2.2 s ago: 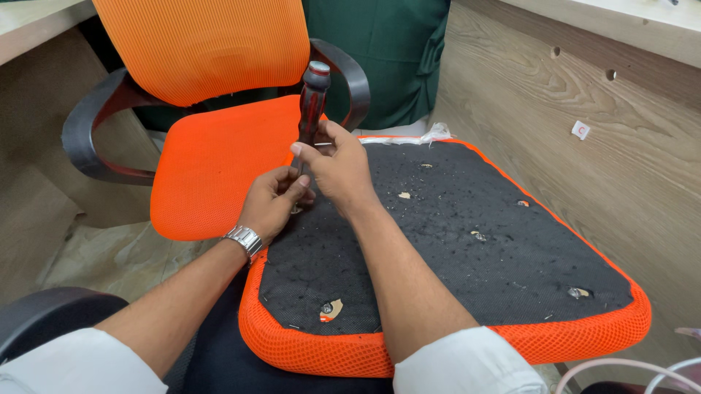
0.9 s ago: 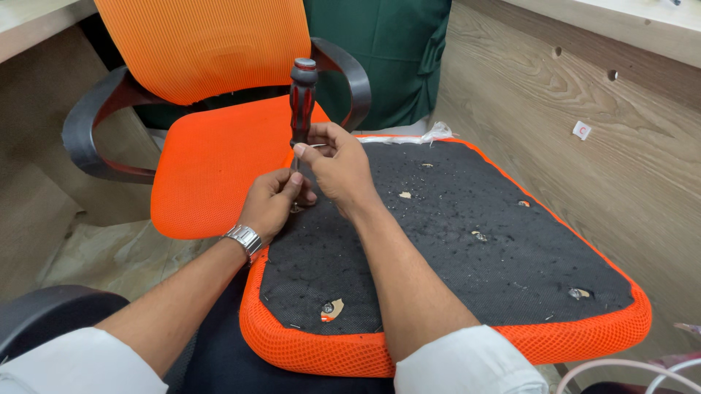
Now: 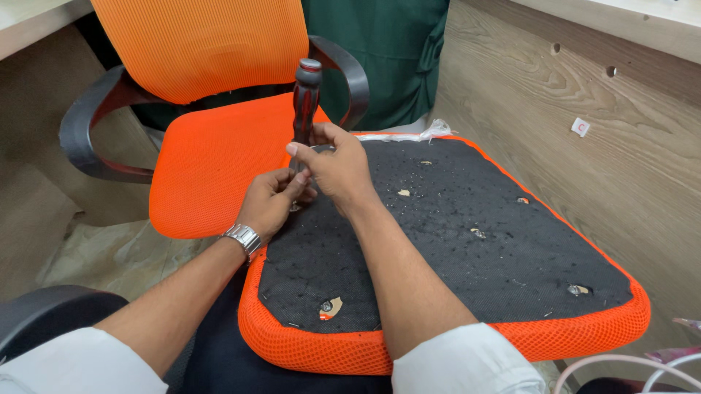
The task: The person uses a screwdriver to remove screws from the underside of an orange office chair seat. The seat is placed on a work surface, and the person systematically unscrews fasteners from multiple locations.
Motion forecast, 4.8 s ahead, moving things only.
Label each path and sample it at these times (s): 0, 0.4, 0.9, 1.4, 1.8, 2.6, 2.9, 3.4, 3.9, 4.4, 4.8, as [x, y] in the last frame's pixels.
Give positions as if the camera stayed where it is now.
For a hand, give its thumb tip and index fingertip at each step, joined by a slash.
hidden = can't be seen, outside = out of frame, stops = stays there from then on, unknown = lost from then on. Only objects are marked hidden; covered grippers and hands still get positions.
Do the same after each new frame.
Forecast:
red and black screwdriver: [302, 124] [308, 123] [305, 125] [315, 129] [309, 127] [314, 127] [299, 125] [309, 132] [314, 129] stops
right hand: [292, 148]/[298, 137] [299, 140]/[297, 134] [294, 149]/[302, 139] [296, 148]/[307, 138] [296, 146]/[301, 130] [298, 144]/[302, 131] [292, 147]/[299, 124] [294, 152]/[296, 140] [302, 147]/[304, 128] [296, 152]/[307, 139] [303, 146]/[314, 130]

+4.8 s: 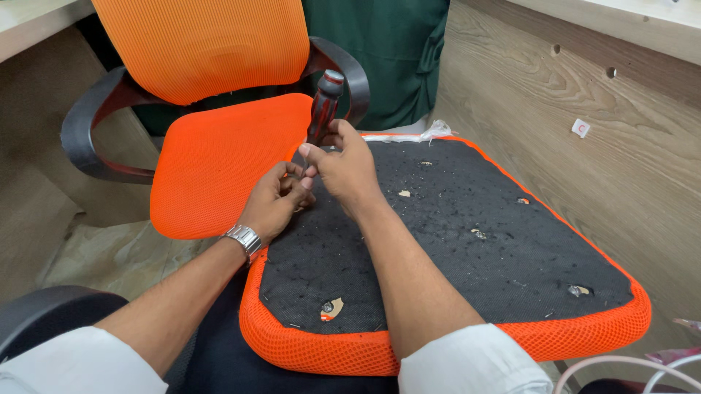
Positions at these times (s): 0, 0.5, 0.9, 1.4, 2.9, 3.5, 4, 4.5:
left hand: [308, 182]/[306, 183] [309, 181]/[307, 187] [307, 180]/[311, 183] [306, 179]/[306, 192] [305, 177]/[307, 201] [307, 181]/[307, 191] stops
right hand: [304, 146]/[314, 130] [296, 153]/[305, 142] [294, 153]/[305, 141] [295, 154]/[308, 140] [299, 147]/[305, 130] [291, 156]/[297, 143] [293, 158]/[302, 152] [287, 158]/[300, 151]

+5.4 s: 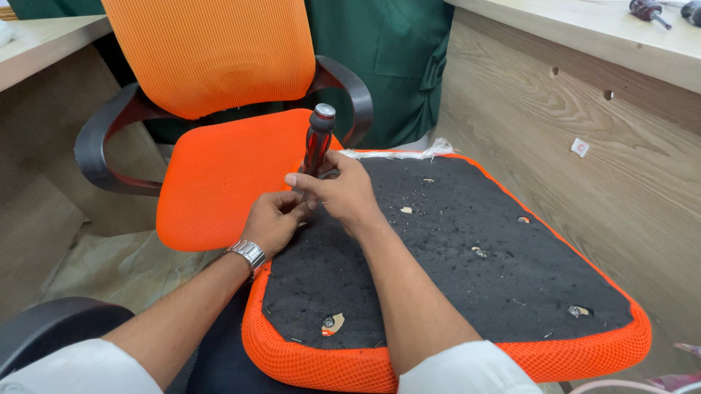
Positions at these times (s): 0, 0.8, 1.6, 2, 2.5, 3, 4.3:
right hand: [293, 180]/[303, 171] [306, 173]/[305, 157] [291, 182]/[305, 169] [304, 175]/[299, 161] [297, 175]/[308, 159] [296, 171]/[302, 168] [289, 176]/[307, 170]

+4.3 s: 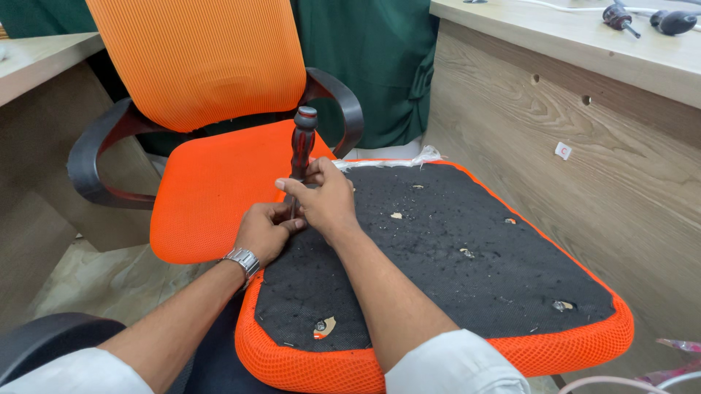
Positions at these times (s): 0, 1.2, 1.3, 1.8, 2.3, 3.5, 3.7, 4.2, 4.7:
red and black screwdriver: [299, 162] [396, 145] [419, 151] [458, 197] [476, 188] [402, 160] [334, 144] [344, 128] [355, 132]
orange seat cushion with black underside: [422, 264] [422, 264] [422, 264] [409, 254] [381, 243] [321, 272] [322, 266] stops
left hand: [302, 222]/[302, 218] [299, 229]/[295, 214] [300, 223]/[295, 211] [295, 222]/[295, 212] [296, 186]/[265, 180] [341, 207]/[340, 202] [365, 215]/[364, 218] [349, 190]/[350, 189] [354, 189]/[348, 189]
right hand: [281, 183]/[299, 176] [384, 145]/[388, 150] [409, 152]/[411, 153] [452, 200]/[468, 204] [472, 186]/[484, 199] [402, 166]/[399, 154] [327, 157]/[341, 170] [333, 135]/[340, 117] [346, 136]/[353, 131]

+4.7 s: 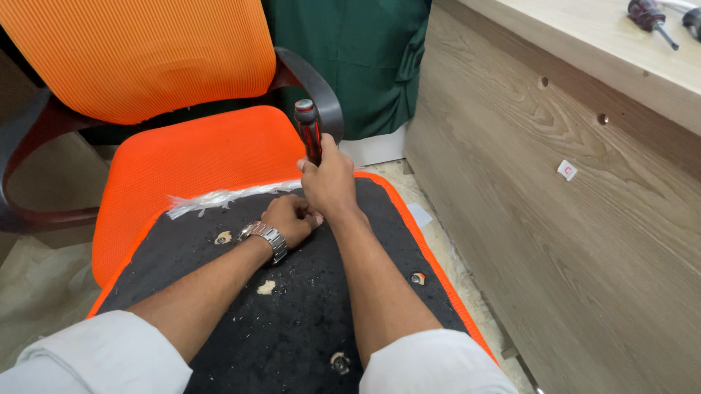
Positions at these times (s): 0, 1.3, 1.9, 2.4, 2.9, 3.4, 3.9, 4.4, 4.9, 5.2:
red and black screwdriver: [314, 153] [325, 152] [331, 158] [317, 162] [307, 161] [308, 162] [316, 161] stops
left hand: [319, 221]/[312, 219] [330, 218]/[330, 195] [333, 224]/[329, 216] [312, 227]/[312, 219] [315, 222]/[313, 216] [316, 222]/[311, 214] [313, 221]/[313, 212] [321, 217]/[320, 211] [319, 219]/[312, 218] [320, 222]/[313, 215]
right hand: [302, 160]/[313, 152] [316, 165]/[322, 147] [319, 174]/[332, 164] [307, 175]/[314, 163] [295, 171]/[300, 164] [298, 175]/[298, 165] [302, 149]/[304, 159] [295, 170]/[314, 164] [307, 178]/[312, 167] [301, 173]/[315, 167]

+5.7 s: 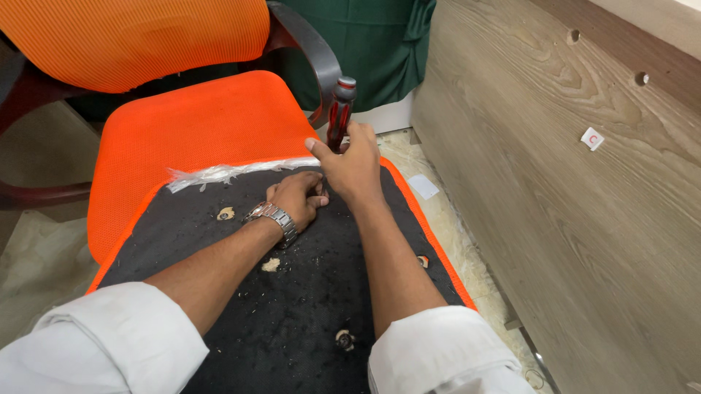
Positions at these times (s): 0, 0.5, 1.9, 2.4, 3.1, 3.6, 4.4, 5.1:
red and black screwdriver: [335, 135] [307, 137] [317, 143] [310, 141] [318, 136] [332, 142] [332, 141] [327, 133]
left hand: [323, 199]/[323, 187] [320, 202]/[317, 194] [313, 194]/[303, 199] [311, 199]/[309, 191] [318, 196]/[314, 194] [314, 197]/[314, 197] [321, 203]/[314, 204] [317, 189]/[323, 172]
right hand: [313, 145]/[334, 136] [298, 153]/[315, 143] [296, 150]/[309, 134] [290, 154]/[311, 143] [304, 152]/[307, 130] [315, 156]/[316, 132] [310, 157]/[326, 146] [314, 147]/[316, 129]

